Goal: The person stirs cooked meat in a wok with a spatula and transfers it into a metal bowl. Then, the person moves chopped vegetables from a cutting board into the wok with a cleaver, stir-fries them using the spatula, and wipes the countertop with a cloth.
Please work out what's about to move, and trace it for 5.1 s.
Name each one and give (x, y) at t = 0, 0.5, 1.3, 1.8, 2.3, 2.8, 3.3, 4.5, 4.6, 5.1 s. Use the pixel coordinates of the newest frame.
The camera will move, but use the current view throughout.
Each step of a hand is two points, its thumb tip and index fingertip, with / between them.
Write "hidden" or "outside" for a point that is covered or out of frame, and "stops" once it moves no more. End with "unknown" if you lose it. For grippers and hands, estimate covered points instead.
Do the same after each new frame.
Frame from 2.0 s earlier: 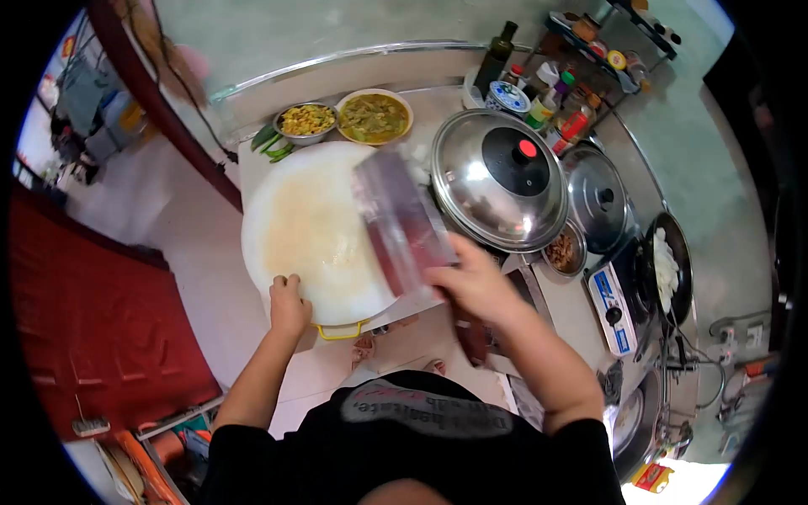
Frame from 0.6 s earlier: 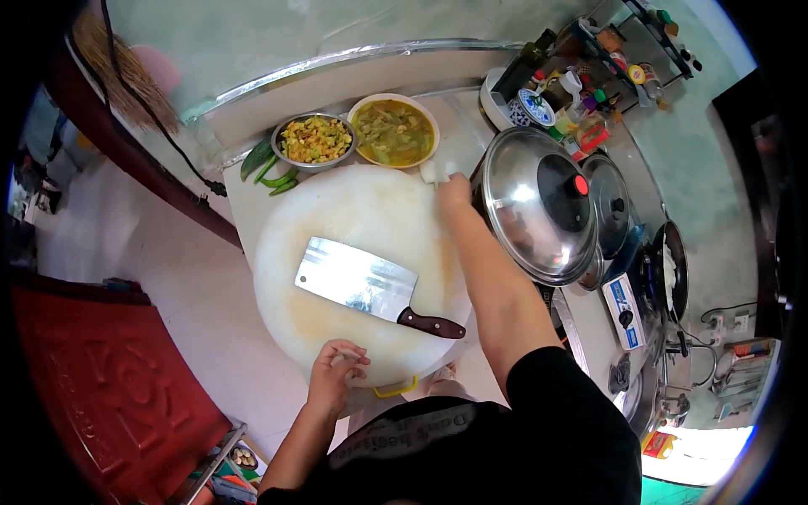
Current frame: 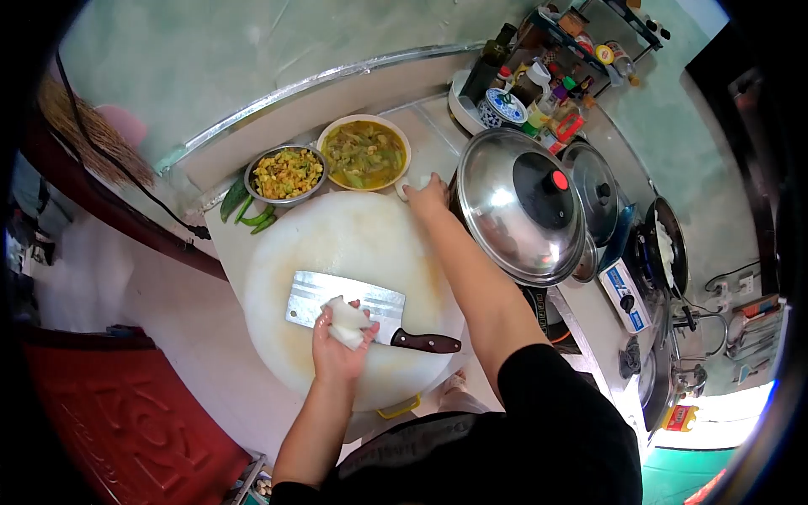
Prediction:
handful of white vegetable slices: (347, 321) (356, 339) (355, 304) (343, 338) (326, 360) (601, 338) (691, 250) hidden hidden hidden
slotted metal spatula with black handle: hidden hidden hidden hidden hidden (726, 331) (695, 307) (694, 278) (692, 275) (707, 289)
left hand: (325, 310)/(338, 298) (337, 327)/(347, 320) (324, 295)/(346, 278) (313, 330)/(325, 310) (296, 353)/(305, 332) (558, 304)/(569, 292) (693, 232)/(688, 234) (670, 323)/(665, 309) stops
right hand: (404, 190)/(431, 175) (401, 190)/(412, 175) (364, 292)/(358, 263) (419, 222)/(419, 217) (393, 207)/(393, 195) (595, 346)/(620, 313) (691, 319)/(696, 311) (694, 293)/(695, 295) (688, 291)/(689, 289) (707, 322)/(710, 307)

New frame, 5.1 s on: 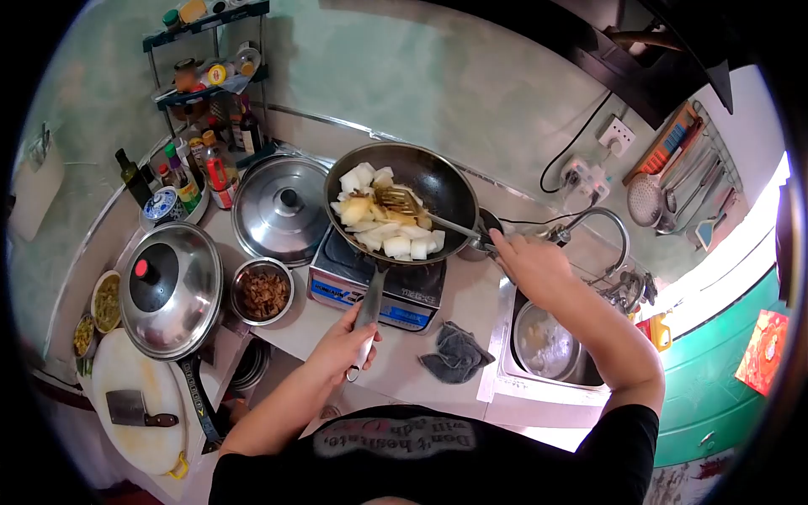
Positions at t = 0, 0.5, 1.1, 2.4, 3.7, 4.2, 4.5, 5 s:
slotted metal spatula with black handle: (442, 222) (435, 235) (469, 206) (451, 213) (439, 234) (490, 187) (458, 211) (437, 221)
right hand: (515, 263)/(503, 236) (506, 274)/(488, 248) (504, 224)/(505, 214) (499, 249)/(495, 229) (492, 269)/(479, 245) (527, 209)/(529, 197) (490, 230)/(492, 232) (486, 260)/(483, 234)

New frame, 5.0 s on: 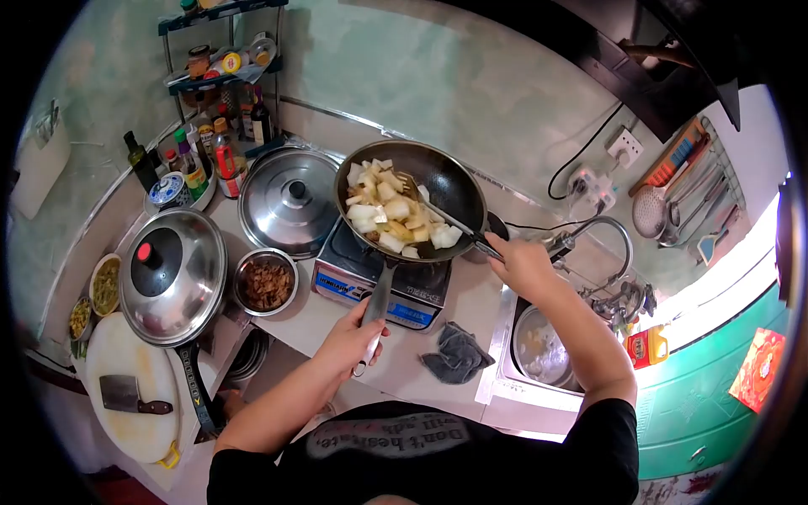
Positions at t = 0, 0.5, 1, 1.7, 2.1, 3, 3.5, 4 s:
slotted metal spatula with black handle: (449, 220) (424, 229) (455, 186) (527, 243) (455, 223) (453, 202) (448, 233) (448, 233)
right hand: (495, 261)/(493, 236) (481, 273)/(477, 248) (482, 212)/(479, 195) (588, 262)/(571, 241) (502, 253)/(492, 235) (485, 222)/(478, 218) (509, 276)/(503, 251) (501, 270)/(497, 251)

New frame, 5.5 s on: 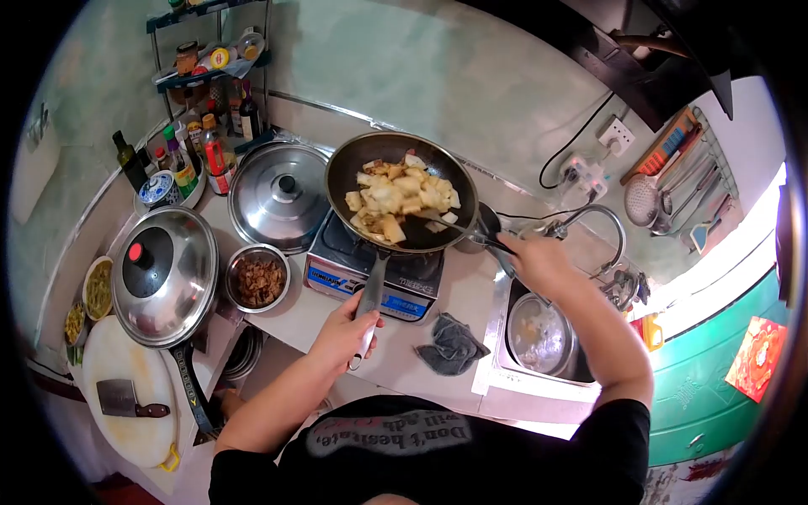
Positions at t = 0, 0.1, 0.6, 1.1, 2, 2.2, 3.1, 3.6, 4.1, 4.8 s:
slotted metal spatula with black handle: (454, 227) (446, 218) (483, 189) (445, 210) (456, 255) (443, 236) (488, 186) (445, 208) (423, 226) (444, 173)
right hand: (516, 260)/(505, 239) (499, 251)/(490, 230) (520, 205)/(519, 202) (490, 238)/(486, 224) (531, 281)/(523, 259) (514, 268)/(508, 249) (538, 222)/(531, 211) (478, 229)/(470, 230) (479, 276)/(472, 249) (470, 202)/(470, 188)

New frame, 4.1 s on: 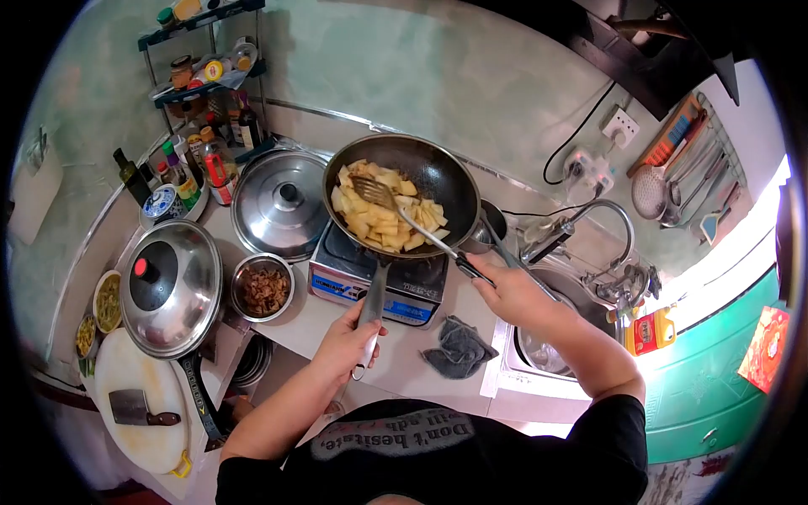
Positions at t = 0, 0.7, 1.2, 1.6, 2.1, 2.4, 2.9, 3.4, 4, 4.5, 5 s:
slotted metal spatula with black handle: (422, 231) (443, 174) (454, 213) (477, 240) (474, 249) stops
gray ladle: (509, 256) (509, 256) (509, 256) (509, 256) (509, 256) (512, 243) (573, 252) (612, 338) (607, 311) (612, 307) (622, 298)
left hand: (378, 322)/(379, 304) (378, 323)/(379, 302) (379, 323)/(379, 302) (379, 324)/(379, 302) (359, 315)/(375, 309) (369, 359)/(377, 351) (455, 353)/(457, 342) (593, 349)/(600, 352) (590, 321)/(593, 329) (597, 315)/(599, 323) (606, 305)/(608, 313)
right hand: (480, 281)/(472, 253) (470, 204)/(469, 189) (522, 245)/(504, 224) (529, 269)/(521, 248) (519, 270)/(516, 252) (512, 266)/(514, 241) (572, 291)/(566, 273) (619, 388)/(613, 375) (581, 260)/(578, 270) (588, 278)/(579, 281) (583, 277)/(577, 281)

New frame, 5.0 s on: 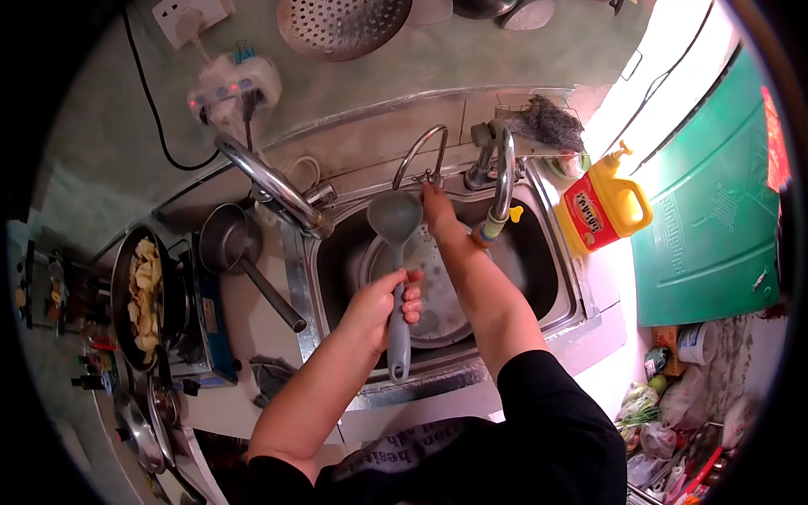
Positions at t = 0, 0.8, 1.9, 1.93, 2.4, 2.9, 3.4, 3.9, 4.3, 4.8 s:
gray ladle: (398, 266) (396, 266) (353, 344) (346, 349) (197, 400) (109, 335) (167, 372) (366, 302) (373, 279) (373, 278)
left hand: (403, 269)/(418, 278) (403, 269)/(416, 272) (371, 337)/(389, 339) (367, 343)/(386, 345) (211, 389)/(233, 382) (106, 329)/(112, 336) (162, 394)/(182, 387) (369, 303)/(385, 305) (380, 277)/(395, 280) (379, 274)/(390, 281)
right hand: (424, 182)/(420, 192) (425, 181)/(420, 190) (424, 190)/(418, 193) (424, 192)/(420, 194) (433, 250)/(429, 249) (437, 289)/(431, 288) (436, 232)/(431, 234) (422, 173)/(412, 191) (422, 172)/(419, 186) (421, 172)/(421, 182)

